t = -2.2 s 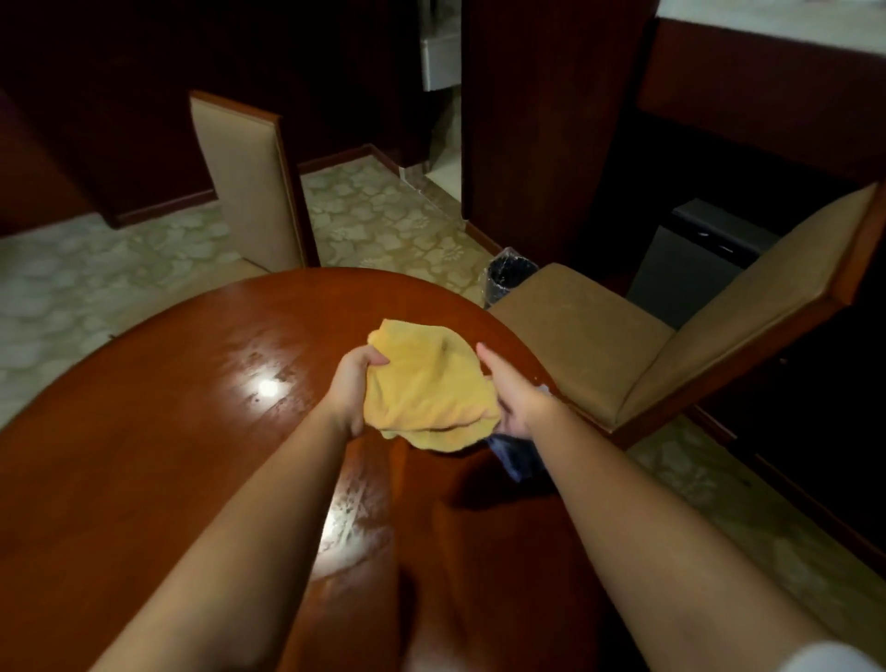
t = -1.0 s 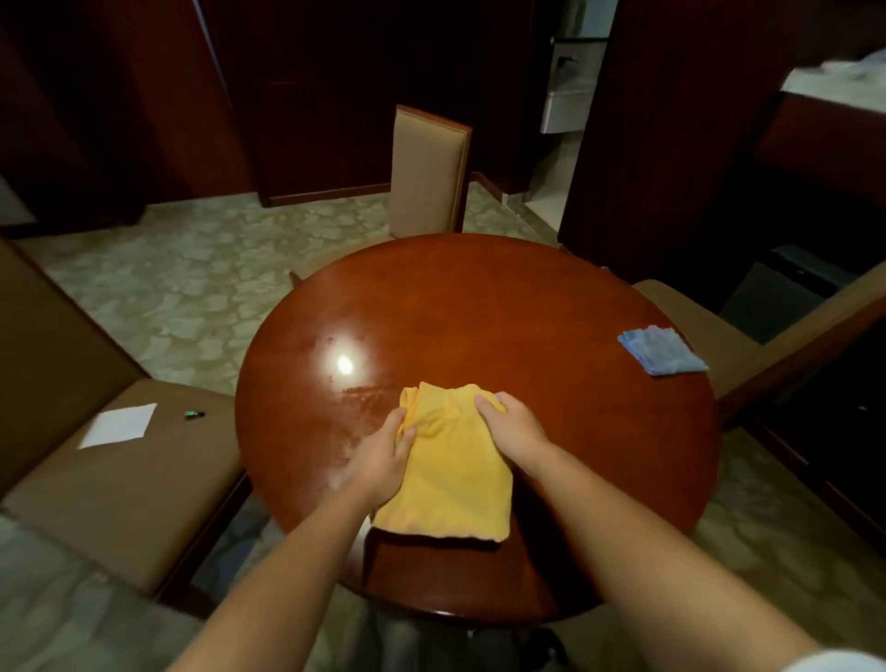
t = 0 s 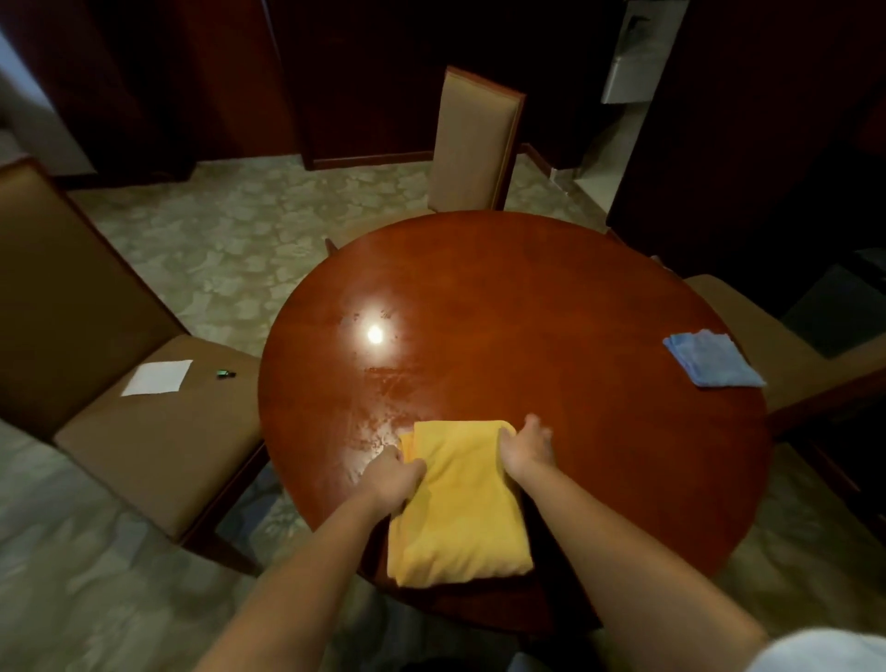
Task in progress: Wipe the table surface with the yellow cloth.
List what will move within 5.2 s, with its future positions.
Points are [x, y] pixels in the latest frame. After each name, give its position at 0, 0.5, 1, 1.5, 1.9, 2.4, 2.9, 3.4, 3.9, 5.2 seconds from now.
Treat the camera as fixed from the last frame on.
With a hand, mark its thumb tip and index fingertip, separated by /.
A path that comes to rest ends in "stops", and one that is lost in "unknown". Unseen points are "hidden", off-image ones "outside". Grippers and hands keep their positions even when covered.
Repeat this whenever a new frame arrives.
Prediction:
yellow cloth: [458, 502] [444, 493] [442, 471] [417, 387] [409, 340] [408, 300] [407, 291] [405, 301] [407, 362] [422, 533]
left hand: [424, 464]/[410, 461] [418, 449]/[415, 421] [427, 445]/[418, 444] [407, 366]/[397, 347] [400, 322]/[392, 303] [397, 282]/[391, 267] [397, 273]/[394, 260] [392, 283]/[387, 270] [394, 348]/[382, 329] [409, 529]/[379, 505]
right hand: [506, 428]/[529, 417] [458, 453]/[469, 419] [448, 437]/[458, 412] [422, 361]/[430, 341] [416, 317]/[424, 295] [414, 280]/[422, 262] [415, 271]/[422, 256] [412, 280]/[417, 267] [412, 342]/[414, 323] [426, 522]/[416, 487]

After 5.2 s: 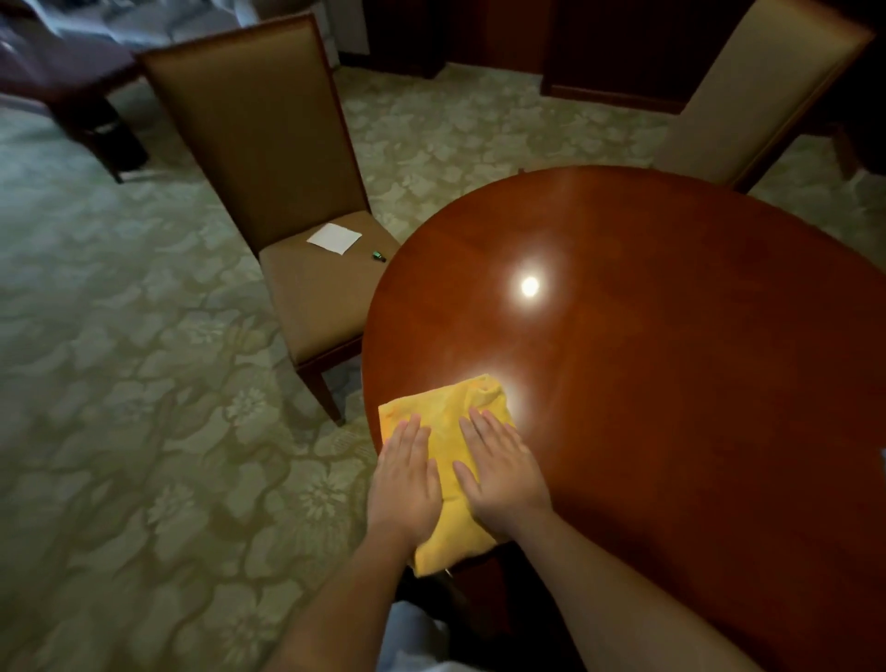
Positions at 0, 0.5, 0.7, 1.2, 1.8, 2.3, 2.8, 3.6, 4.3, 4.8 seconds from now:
yellow cloth: [447, 471] [441, 435] [434, 404] [426, 331] [425, 308] [416, 385] [419, 352] [437, 260] [451, 237] [453, 305]
left hand: [434, 458]/[425, 423] [427, 407]/[410, 381] [422, 378]/[406, 358] [414, 309]/[403, 298] [413, 292]/[408, 273] [403, 364]/[396, 344] [405, 328]/[399, 311] [429, 239]/[431, 226] [444, 215]/[445, 203] [445, 289]/[445, 272]
right hand: [456, 464]/[466, 430] [449, 414]/[449, 389] [443, 385]/[444, 362] [430, 308]/[434, 291] [429, 289]/[439, 282] [425, 370]/[434, 358] [427, 333]/[429, 326] [447, 243]/[452, 240] [461, 216]/[471, 210] [462, 290]/[473, 287]

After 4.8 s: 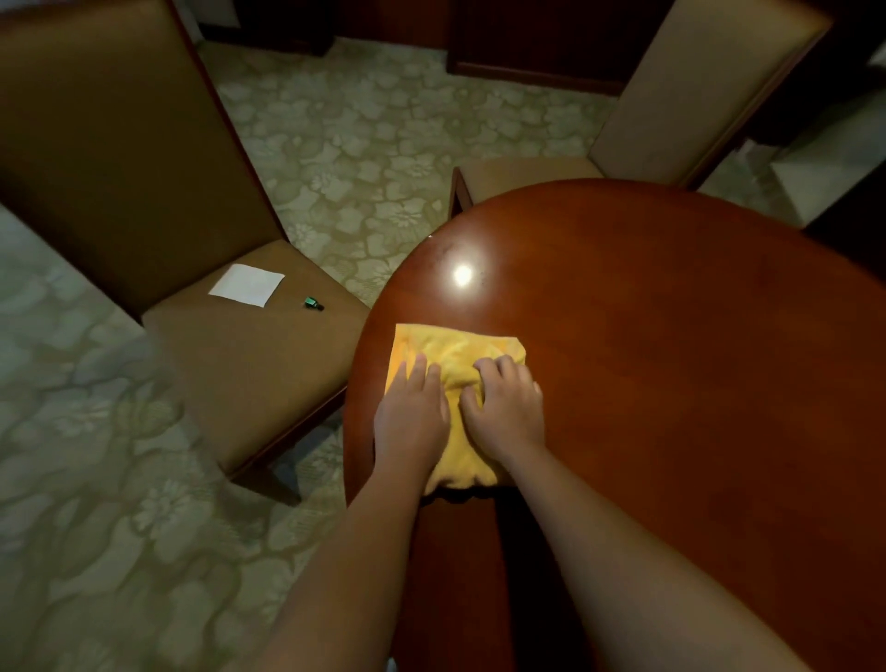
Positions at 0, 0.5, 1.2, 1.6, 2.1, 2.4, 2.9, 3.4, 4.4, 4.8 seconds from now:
yellow cloth: [455, 406] [543, 564] [621, 616] [620, 617] [615, 659] [618, 643] [678, 556] [636, 625] [634, 566] [640, 514]
left hand: [440, 385]/[432, 356] [536, 514]/[523, 500] [624, 575]/[590, 553] [619, 581]/[593, 563] [628, 625]/[613, 603] [643, 597]/[622, 580] [696, 504]/[673, 499] [657, 579]/[631, 565] [651, 520]/[624, 517] [648, 468]/[626, 464]
right hand: [468, 389]/[475, 374] [564, 528]/[575, 518] [647, 586]/[655, 570] [656, 568]/[682, 578] [640, 646]/outside [672, 618]/[683, 646] [731, 525]/[744, 539] [685, 600]/[688, 623] [677, 531]/[678, 546] [685, 469]/[682, 486]

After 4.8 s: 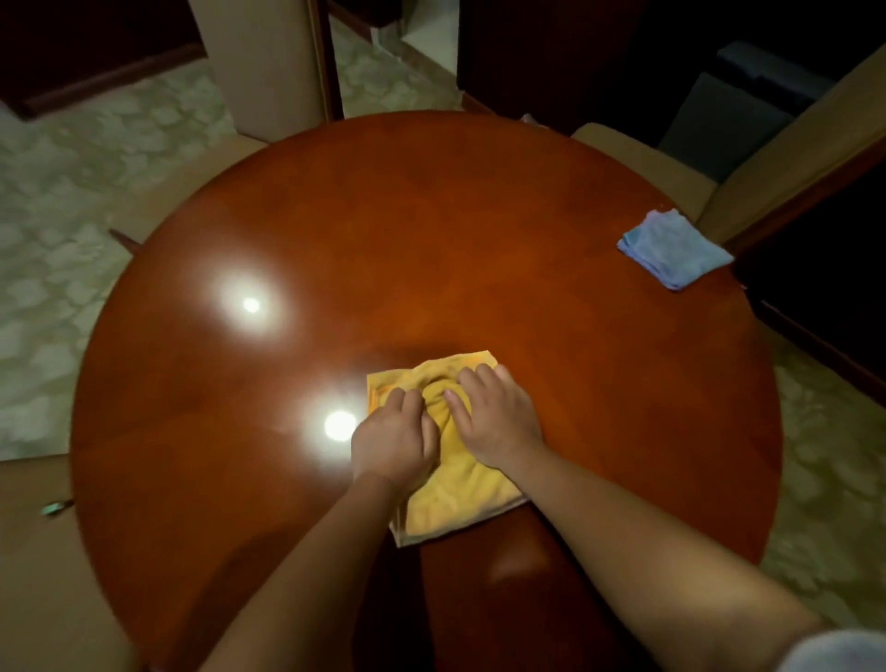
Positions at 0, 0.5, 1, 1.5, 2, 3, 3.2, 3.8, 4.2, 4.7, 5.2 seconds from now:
yellow cloth: [448, 446] [436, 347] [443, 426] [451, 479] [447, 438] [450, 509] [450, 568] [451, 568] [452, 519] [454, 492] [451, 586]
left hand: [425, 411]/[416, 416] [410, 308]/[403, 315] [420, 391]/[408, 395] [428, 442]/[419, 447] [427, 397]/[416, 399] [426, 472]/[413, 470] [429, 538]/[413, 517] [427, 531]/[416, 531] [433, 478]/[422, 483] [443, 453]/[428, 448] [436, 545]/[419, 542]
right hand: [448, 387]/[464, 392] [434, 291]/[446, 294] [441, 370]/[457, 374] [452, 417]/[464, 419] [451, 384]/[468, 383] [451, 449]/[467, 441] [453, 506]/[473, 507] [457, 502]/[471, 500] [463, 455]/[475, 456] [470, 436]/[484, 440] [470, 527]/[485, 526]

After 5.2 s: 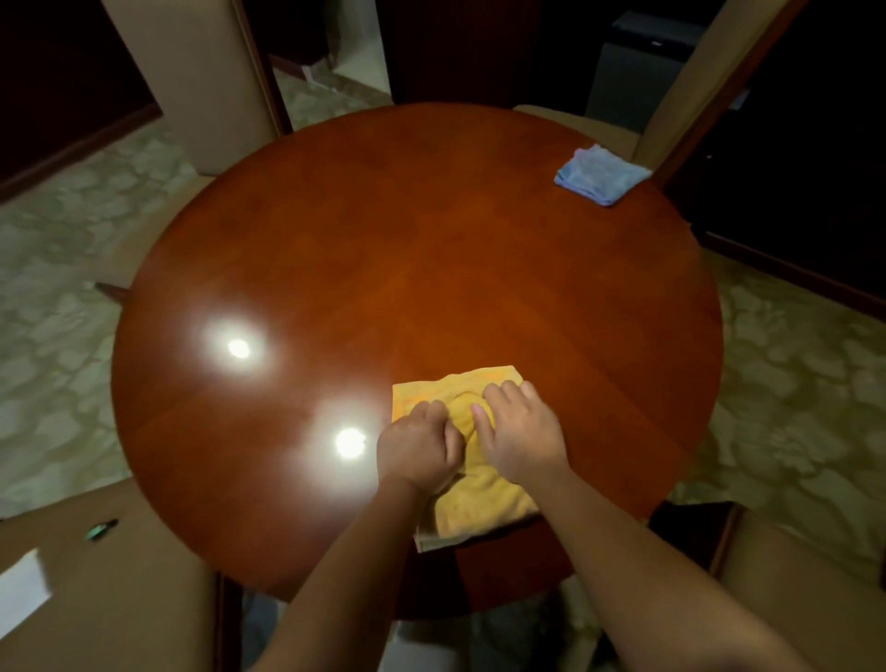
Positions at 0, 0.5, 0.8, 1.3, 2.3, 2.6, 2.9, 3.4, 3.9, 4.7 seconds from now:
yellow cloth: [472, 456] [463, 372] [465, 360] [484, 481] [571, 375] [576, 356] [591, 434] [613, 490] [638, 424] [671, 348]
left hand: [452, 420]/[438, 431] [445, 334]/[435, 345] [448, 321]/[438, 332] [467, 441]/[457, 431] [566, 333]/[545, 340] [569, 314]/[551, 323] [577, 388]/[563, 388] [608, 441]/[587, 445] [633, 378]/[611, 388] [666, 307]/[646, 318]
right hand: [476, 404]/[490, 411] [470, 324]/[484, 331] [472, 314]/[485, 318] [499, 435]/[517, 440] [586, 328]/[595, 344] [593, 311]/[605, 322] [619, 393]/[628, 408] [639, 445]/[645, 455] [662, 381]/[666, 391] [691, 303]/[691, 319]

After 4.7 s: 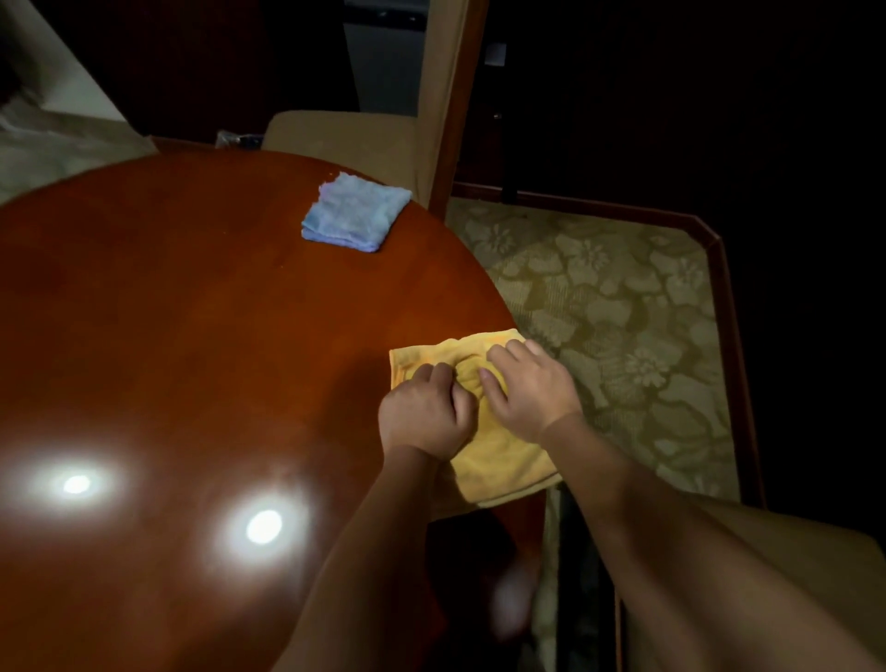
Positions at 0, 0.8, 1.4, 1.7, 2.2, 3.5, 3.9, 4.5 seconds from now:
yellow cloth: [483, 423] [456, 292] [459, 415] [415, 529] [346, 459] [300, 628] [277, 643] [222, 462]
left hand: [459, 382]/[447, 392] [427, 258]/[417, 274] [429, 385]/[416, 401] [384, 500]/[371, 502] [309, 428]/[305, 439] [248, 624]/[246, 605] [228, 622]/[229, 629] [158, 445]/[168, 451]
right hand: [484, 366]/[496, 369] [444, 244]/[453, 249] [449, 368]/[468, 369] [400, 472]/[424, 459] [329, 401]/[350, 390] [274, 570]/[304, 537] [240, 582]/[283, 556] [189, 407]/[213, 392]

